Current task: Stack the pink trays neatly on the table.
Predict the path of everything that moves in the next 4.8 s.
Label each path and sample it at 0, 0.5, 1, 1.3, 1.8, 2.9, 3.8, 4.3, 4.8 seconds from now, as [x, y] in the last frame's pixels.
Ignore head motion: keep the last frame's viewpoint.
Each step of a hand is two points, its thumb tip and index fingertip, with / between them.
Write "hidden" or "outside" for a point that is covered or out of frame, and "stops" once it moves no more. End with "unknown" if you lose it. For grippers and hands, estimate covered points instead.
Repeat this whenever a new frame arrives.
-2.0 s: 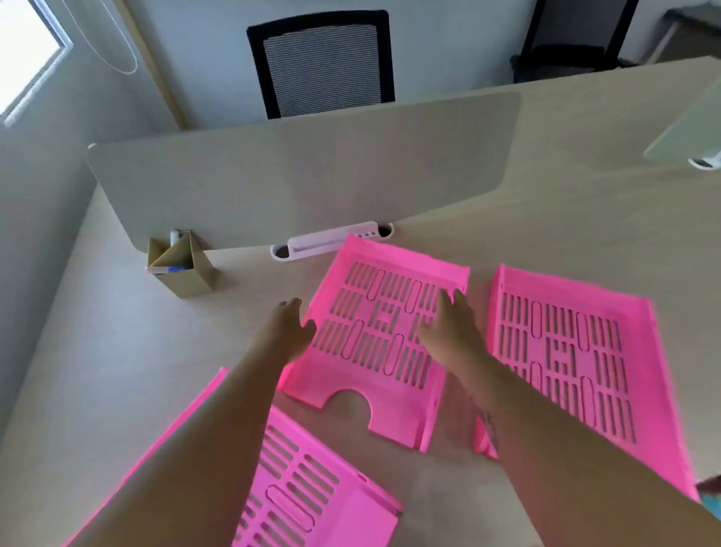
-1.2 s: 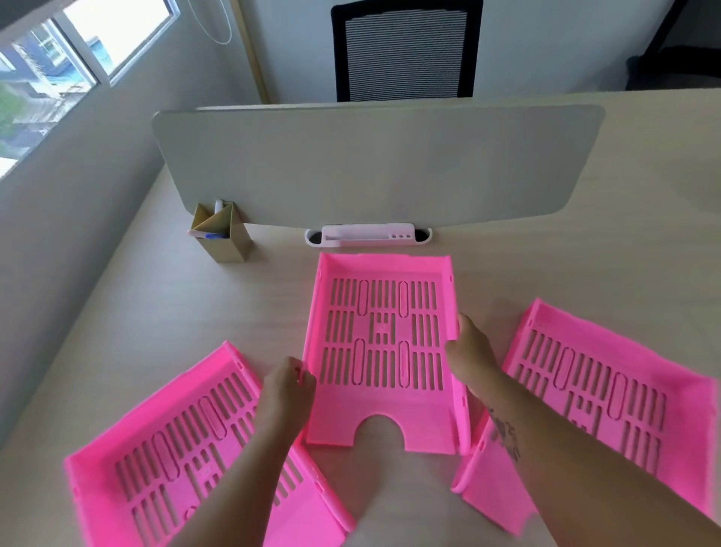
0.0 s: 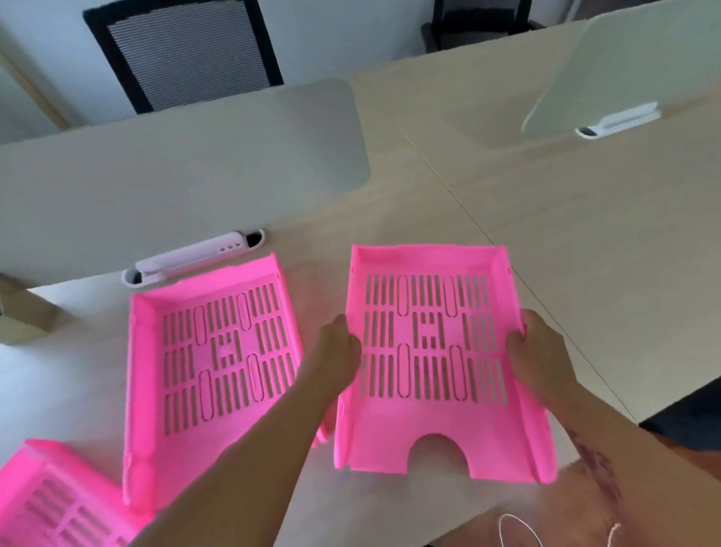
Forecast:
pink plastic letter tray: [223, 367] [223, 367] [223, 367] [223, 367] [223, 367] [223, 367] [223, 367] [223, 367] [227, 385]
pink plastic letter tray: [430, 347] [234, 339] [200, 346] [216, 342] [206, 345] [206, 360] stops
pink plastic letter tray: [56, 519] [56, 519] [56, 519] [56, 519] [56, 519] outside [41, 397] [120, 335] [94, 372]
left hand: [348, 332]/[353, 335] [124, 351]/[134, 350] [96, 361]/[107, 356] [119, 356]/[131, 354] [95, 349]/[102, 359] outside [25, 379]/[36, 404] [74, 349]/[95, 368] [97, 429]/[109, 412]
right hand: [517, 332]/[509, 336] [317, 293]/[311, 291] [275, 299]/[281, 288] [289, 291]/[297, 283] [268, 294]/[280, 272] outside/[97, 510] [265, 314]/[253, 308] [276, 288]/[279, 276] [272, 356]/[260, 336]

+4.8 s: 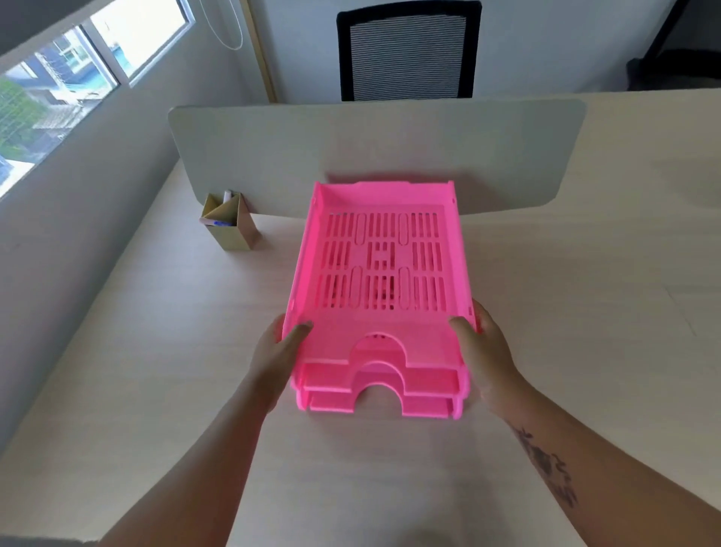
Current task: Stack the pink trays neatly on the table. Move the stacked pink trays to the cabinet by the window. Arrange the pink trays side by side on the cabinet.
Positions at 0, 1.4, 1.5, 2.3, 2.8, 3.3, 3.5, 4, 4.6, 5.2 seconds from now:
pink plastic letter tray: [381, 333] [287, 335] [252, 369] hidden hidden hidden hidden hidden hidden hidden
pink plastic letter tray: [381, 302] [265, 300] [222, 336] hidden hidden hidden hidden hidden hidden hidden
pink plastic letter tray: [381, 271] [240, 265] [185, 306] hidden hidden hidden hidden hidden hidden hidden
left hand: [312, 322]/[313, 314] [198, 403]/[212, 396] [152, 474]/[169, 461] unknown
right hand: [449, 319]/[442, 299] [357, 290]/[344, 295] [318, 310]/[307, 316] unknown

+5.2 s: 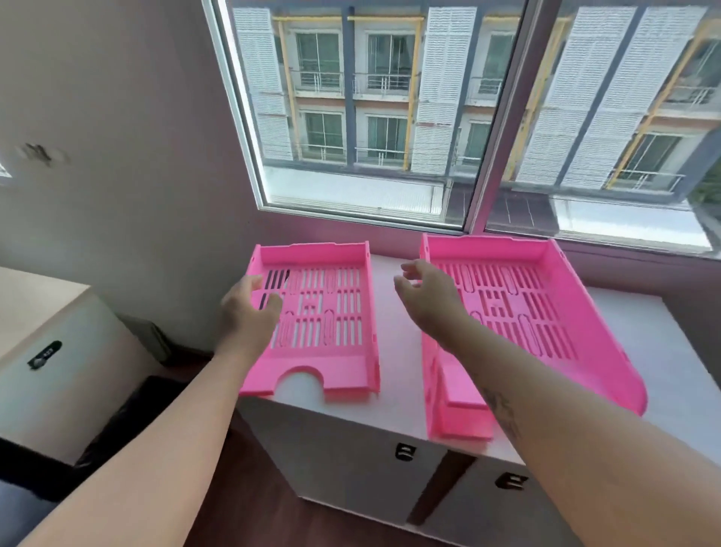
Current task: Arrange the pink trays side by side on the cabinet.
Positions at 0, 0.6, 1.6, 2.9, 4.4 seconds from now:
pink plastic letter tray: [507, 355] [507, 355] [507, 355] [507, 355] [469, 315]
pink plastic letter tray: [507, 318] [496, 320] [511, 299] [624, 371] [604, 349]
left hand: [273, 295]/[264, 281] [434, 320]/[431, 320] [433, 280]/[432, 284] [576, 344]/[548, 318] [531, 335]/[513, 308]
right hand: [400, 277]/[404, 267] [596, 335]/[587, 319] [617, 331]/[596, 327] outside [591, 332]/[594, 313]

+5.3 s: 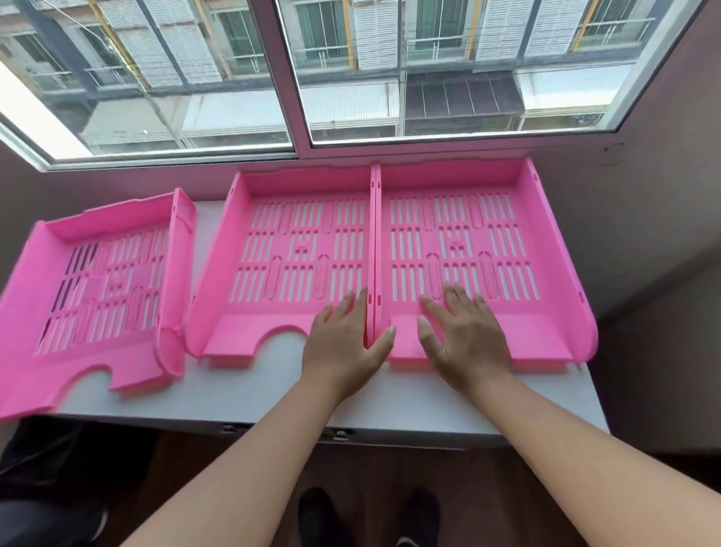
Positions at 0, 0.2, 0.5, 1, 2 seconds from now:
pink plastic letter tray: [107, 295] [107, 295] [107, 295] [108, 301] [136, 264]
left hand: [392, 327]/[361, 284] [396, 324]/[364, 285] [314, 298]/[299, 266] [165, 307]/[166, 279] [170, 313]/[188, 284]
right hand: [422, 319]/[426, 297] [422, 319]/[425, 295] [394, 281]/[404, 269] [276, 300]/[295, 270] [235, 337]/[274, 292]

